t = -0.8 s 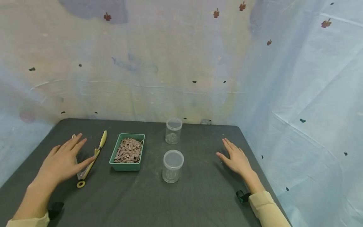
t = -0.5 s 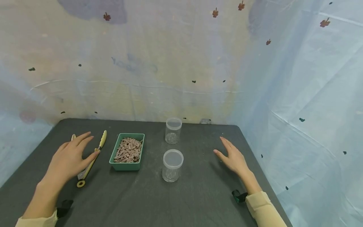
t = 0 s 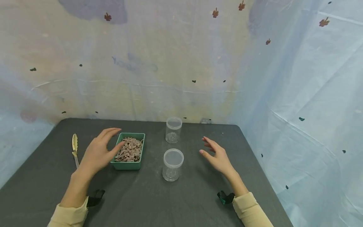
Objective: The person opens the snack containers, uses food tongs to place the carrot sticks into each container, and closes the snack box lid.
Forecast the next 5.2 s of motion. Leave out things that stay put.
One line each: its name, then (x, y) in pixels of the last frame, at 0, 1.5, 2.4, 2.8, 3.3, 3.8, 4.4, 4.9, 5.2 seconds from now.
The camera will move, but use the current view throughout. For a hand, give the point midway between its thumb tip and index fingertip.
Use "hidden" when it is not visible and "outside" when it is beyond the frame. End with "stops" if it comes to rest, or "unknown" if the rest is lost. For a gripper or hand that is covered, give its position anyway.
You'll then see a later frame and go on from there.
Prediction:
left hand: (119, 138) (172, 160) (174, 160) (173, 160) (172, 161) (168, 157) (173, 159) (169, 159) (166, 156)
right hand: (199, 145) (170, 166) stops

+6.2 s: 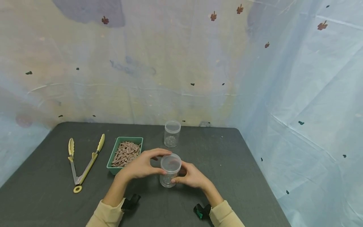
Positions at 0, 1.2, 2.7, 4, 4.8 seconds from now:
round translucent plastic lid: (171, 163) (171, 163) (166, 154) (147, 187) (145, 193)
left hand: (167, 164) (167, 164) (166, 157) (146, 190) (145, 198)

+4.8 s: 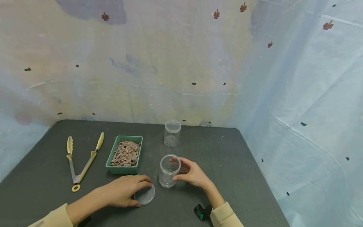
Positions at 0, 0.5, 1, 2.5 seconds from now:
left hand: (144, 198) (148, 179) (158, 129) (172, 127)
right hand: (169, 170) (178, 156) (187, 134) (172, 132)

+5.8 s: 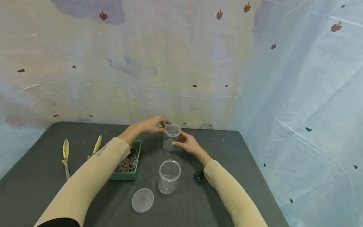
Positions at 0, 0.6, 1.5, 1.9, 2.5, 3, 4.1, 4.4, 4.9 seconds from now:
round translucent plastic lid: (172, 129) (173, 129) (173, 128) (173, 129) (172, 129) (172, 129) (165, 121) (160, 122) (157, 130)
left hand: (167, 129) (171, 130) (170, 129) (169, 130) (171, 129) (171, 129) (165, 122) (158, 122) (153, 131)

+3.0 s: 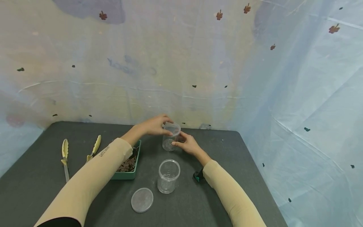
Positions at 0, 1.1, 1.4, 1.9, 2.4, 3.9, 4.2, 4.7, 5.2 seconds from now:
round translucent plastic lid: (172, 129) (164, 121) (159, 122) (156, 130) (151, 137) (150, 143) stops
left hand: (171, 129) (164, 122) (157, 122) (153, 130) (148, 138) (148, 135) (143, 129) (109, 132) (77, 157)
right hand: (171, 137) (171, 138) (171, 138) (171, 138) (171, 138) (177, 136) (181, 138) (180, 151) (170, 169)

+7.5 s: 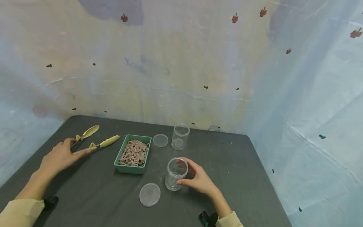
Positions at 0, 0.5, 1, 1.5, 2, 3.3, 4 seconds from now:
metal tongs with yellow tips: (83, 145) (79, 134) (86, 136) (102, 144) (108, 147) stops
left hand: (76, 145) (75, 135) (84, 136) (99, 145) (106, 145) stops

